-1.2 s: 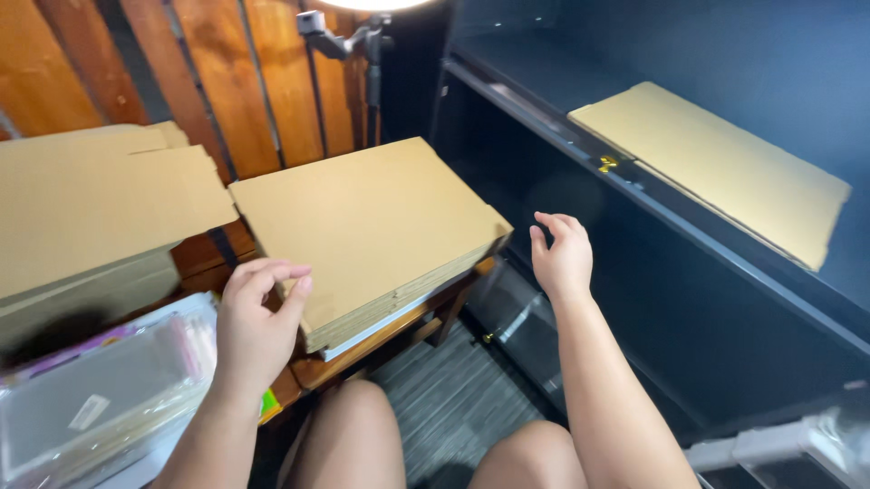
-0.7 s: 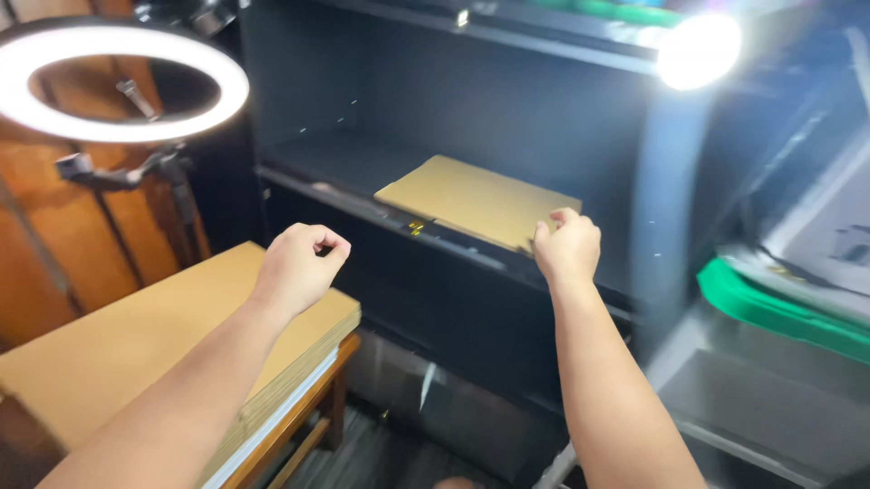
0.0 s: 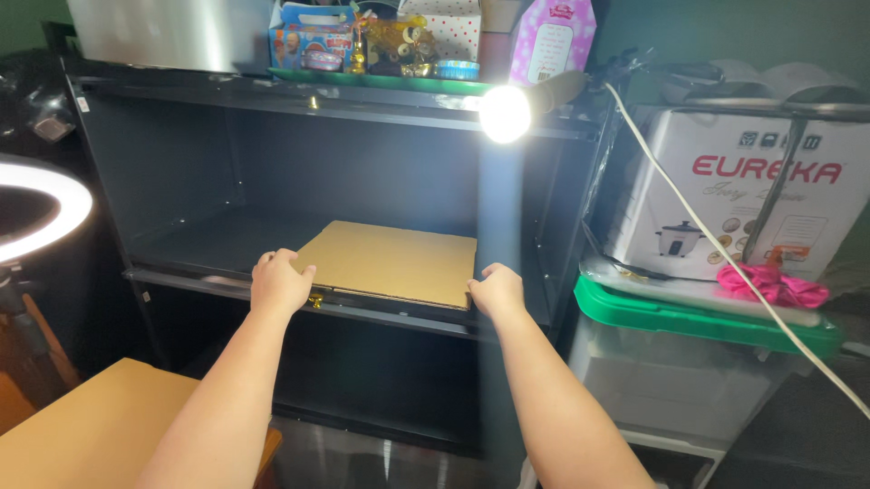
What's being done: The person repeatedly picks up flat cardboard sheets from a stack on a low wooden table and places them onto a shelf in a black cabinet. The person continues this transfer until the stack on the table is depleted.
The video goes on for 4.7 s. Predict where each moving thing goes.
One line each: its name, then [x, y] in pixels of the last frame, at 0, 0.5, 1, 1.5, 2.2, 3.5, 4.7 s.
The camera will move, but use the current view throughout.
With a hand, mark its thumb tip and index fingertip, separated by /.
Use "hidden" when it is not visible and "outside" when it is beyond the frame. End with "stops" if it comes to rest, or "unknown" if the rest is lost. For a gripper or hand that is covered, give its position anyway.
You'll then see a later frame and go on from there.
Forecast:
flat brown cardboard sheet: [390, 262] [390, 261] [388, 262] [392, 262] [381, 269] [203, 328] [64, 464]
left hand: [316, 268]/[298, 259] [325, 276]/[308, 271] [327, 283]/[281, 281] [332, 283]/[291, 276] [279, 282]/[266, 277] [49, 435]/[38, 417] outside
right hand: [470, 284]/[484, 276] [463, 290]/[483, 291] [469, 295]/[490, 296] [472, 293]/[479, 301] [469, 292]/[472, 302] [360, 309]/[363, 305] [298, 369]/[281, 356]

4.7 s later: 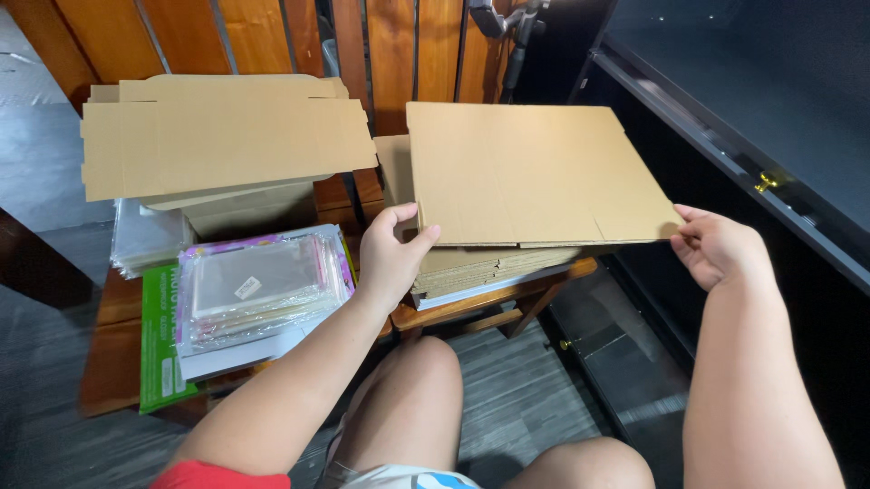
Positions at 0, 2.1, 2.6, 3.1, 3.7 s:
flat brown cardboard sheet: [530, 173] [479, 201] [430, 208] [498, 198] [491, 197]
left hand: [436, 236]/[417, 215] [416, 262]/[402, 239] [421, 259]/[422, 264] [458, 282]/[429, 272] [447, 291]/[427, 265]

